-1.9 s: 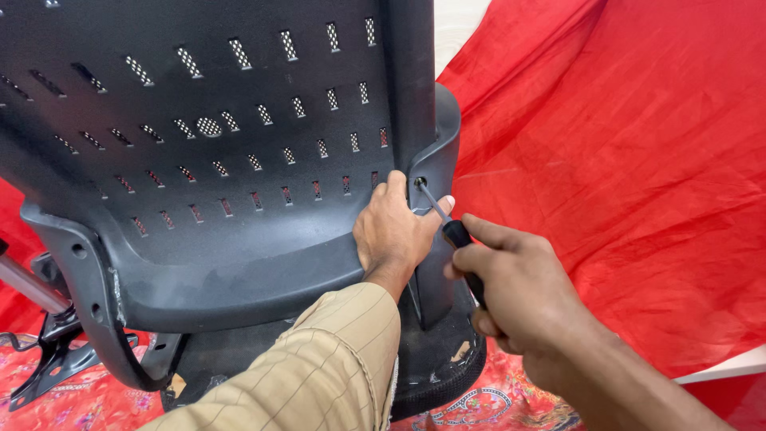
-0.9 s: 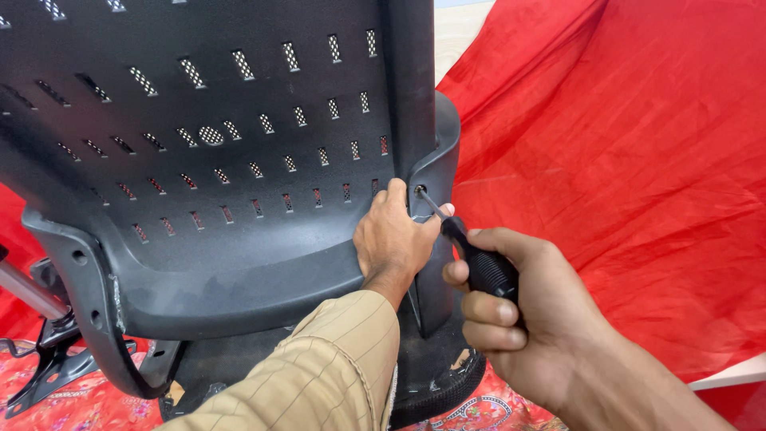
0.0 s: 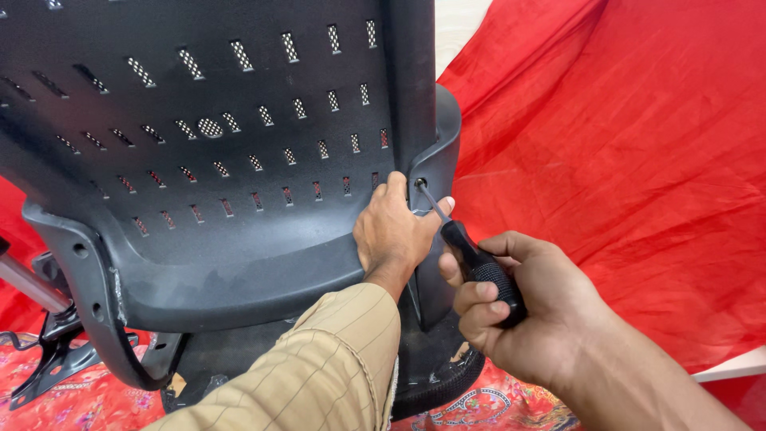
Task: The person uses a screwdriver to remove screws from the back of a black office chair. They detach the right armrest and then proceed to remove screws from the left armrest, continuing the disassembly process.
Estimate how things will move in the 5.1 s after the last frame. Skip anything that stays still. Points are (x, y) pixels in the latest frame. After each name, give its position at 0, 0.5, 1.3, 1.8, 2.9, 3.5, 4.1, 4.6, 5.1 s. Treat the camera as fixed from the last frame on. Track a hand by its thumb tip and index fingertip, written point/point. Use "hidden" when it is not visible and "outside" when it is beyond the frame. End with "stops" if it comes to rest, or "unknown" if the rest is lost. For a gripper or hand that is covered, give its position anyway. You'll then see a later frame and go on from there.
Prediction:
black-handled screwdriver: (473, 257) (479, 263) (469, 241) (476, 255) (478, 250) (479, 239) (472, 246) (481, 240) (465, 258)
right hand: (486, 249)/(464, 261) (478, 224)/(457, 241) (473, 261)/(472, 214) (497, 243)/(466, 251) (473, 221)/(448, 228) (506, 230)/(469, 242) (478, 258)/(486, 246) (493, 208)/(460, 226) (482, 254)/(462, 230)

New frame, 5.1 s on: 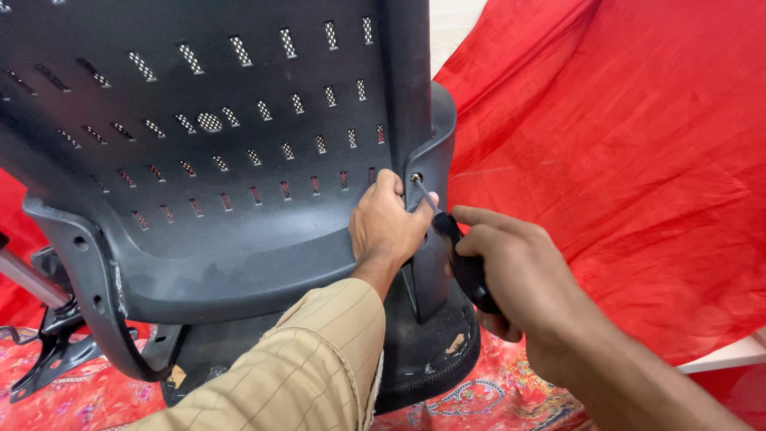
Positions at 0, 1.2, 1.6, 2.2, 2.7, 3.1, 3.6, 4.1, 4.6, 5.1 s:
black-handled screwdriver: (457, 251) (466, 230) (464, 234) (457, 231) (472, 247) (456, 248) (466, 245) (468, 241) (473, 239) (460, 256)
left hand: (432, 199)/(399, 198) (436, 180)/(437, 192) (444, 182)/(439, 193) (458, 199)/(440, 196) (457, 191)/(450, 195) (458, 207)/(447, 201) (435, 191)/(447, 192) (452, 188)/(448, 200) (446, 187)/(449, 199) (452, 202)/(421, 201)
right hand: (473, 248)/(455, 224) (495, 220)/(481, 249) (481, 216)/(469, 245) (449, 240)/(448, 233) (482, 217)/(471, 256) (447, 276)/(469, 269) (487, 225)/(468, 243) (474, 215)/(477, 245) (497, 208)/(471, 214) (457, 222)/(466, 271)

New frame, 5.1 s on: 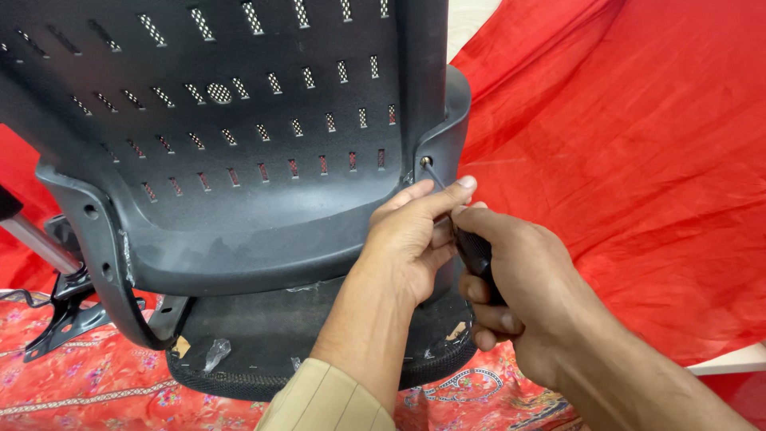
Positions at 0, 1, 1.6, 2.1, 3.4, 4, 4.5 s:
black-handled screwdriver: (469, 243) (482, 235) (473, 216) (451, 234) (466, 230) (463, 232) (473, 250)
brass screw: (426, 162) (477, 167) (444, 160) (412, 166) (420, 169) (420, 167) (427, 167)
left hand: (463, 188)/(431, 187) (465, 182)/(478, 200) (456, 170)/(478, 220) (438, 183)/(462, 209) (436, 181)/(448, 214) (441, 186)/(465, 198) (460, 187)/(467, 199)
right hand: (469, 208)/(475, 258) (502, 204)/(493, 253) (486, 186)/(461, 227) (478, 216)/(444, 234) (495, 207)/(453, 235) (498, 208)/(466, 251) (487, 231)/(507, 309)

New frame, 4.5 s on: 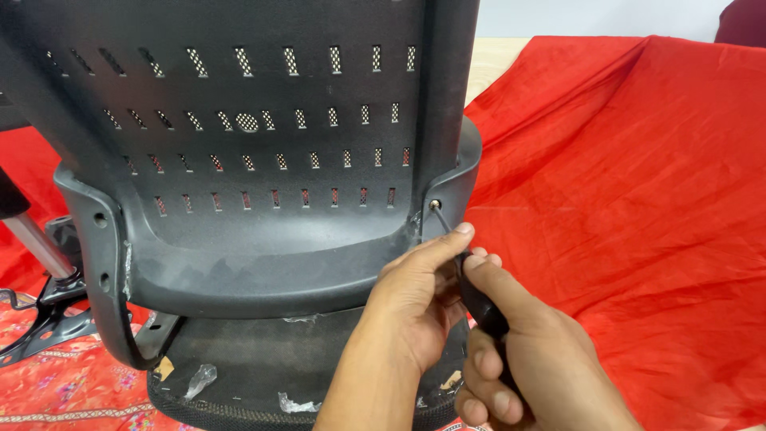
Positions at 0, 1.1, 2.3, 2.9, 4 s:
black-handled screwdriver: (474, 291) (475, 280) stops
left hand: (465, 228)/(470, 240) (461, 229)/(478, 239) (456, 223)/(475, 246) (446, 234)/(479, 240) (450, 227)/(477, 246)
right hand: (489, 273)/(504, 355) (484, 241)/(479, 301) (491, 248)/(464, 289) (497, 258)/(471, 290) (486, 243)/(456, 278)

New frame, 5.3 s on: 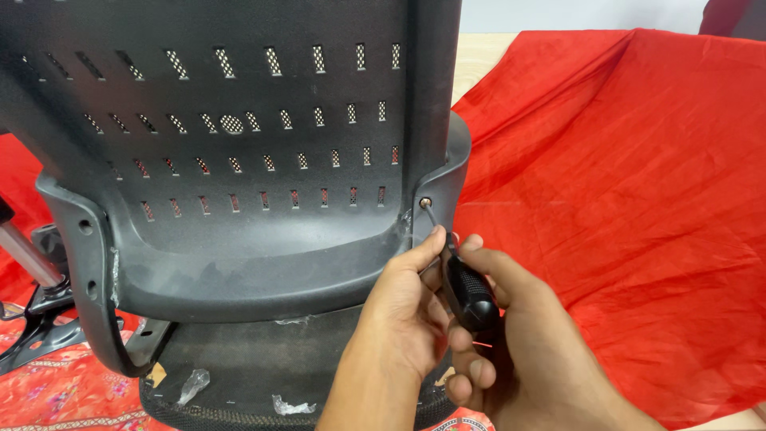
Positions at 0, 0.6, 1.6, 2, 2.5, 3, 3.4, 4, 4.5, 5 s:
black-handled screwdriver: (461, 280) (463, 301) (464, 278) (465, 302) (458, 271) (460, 288) (456, 305) (457, 307) (464, 318) (510, 287)
left hand: (440, 226)/(469, 242) (453, 230)/(464, 259) (439, 224)/(477, 243) (455, 227)/(464, 254) (424, 226)/(460, 239) (432, 238)/(440, 234) (458, 231)/(456, 246) (435, 253)/(450, 249) (417, 203)/(432, 223) (421, 202)/(440, 213)
right hand: (475, 254)/(463, 298) (461, 279)/(449, 305) (482, 246)/(449, 275) (457, 274)/(451, 312) (475, 244)/(445, 270) (470, 251)/(439, 293) (450, 289)/(442, 315) (468, 296)/(450, 320) (481, 322)/(467, 339) (485, 301)/(486, 319)

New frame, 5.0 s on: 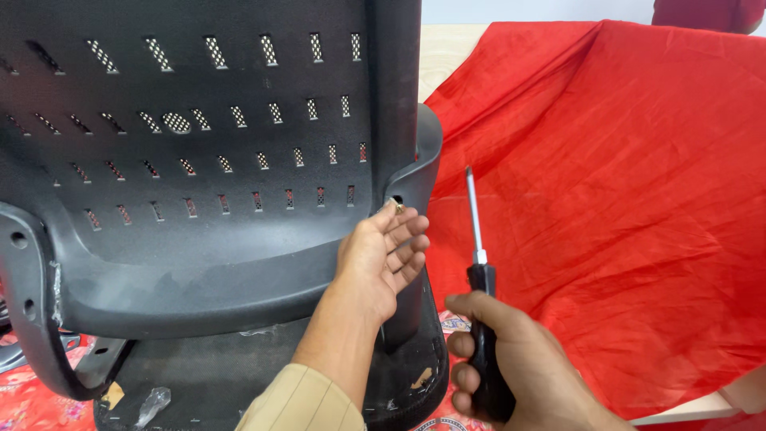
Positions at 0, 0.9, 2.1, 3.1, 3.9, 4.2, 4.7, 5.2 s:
black-handled screwdriver: (482, 287) (498, 246) (501, 256) (409, 336) (419, 348) (420, 353) (437, 338) (419, 322)
left hand: (392, 203)/(412, 214) (476, 252)/(484, 261) (481, 262)/(484, 263) (402, 270)/(405, 276) (396, 277)/(400, 283) (401, 277)/(405, 277) (410, 269)/(409, 275) (396, 256)/(395, 268)
right hand: (457, 303)/(459, 321) (480, 259)/(480, 268) (493, 262)/(489, 269) (415, 324)/(386, 339) (427, 329)/(395, 344) (422, 338)/(401, 364) (449, 319)/(431, 341) (437, 294)/(404, 298)

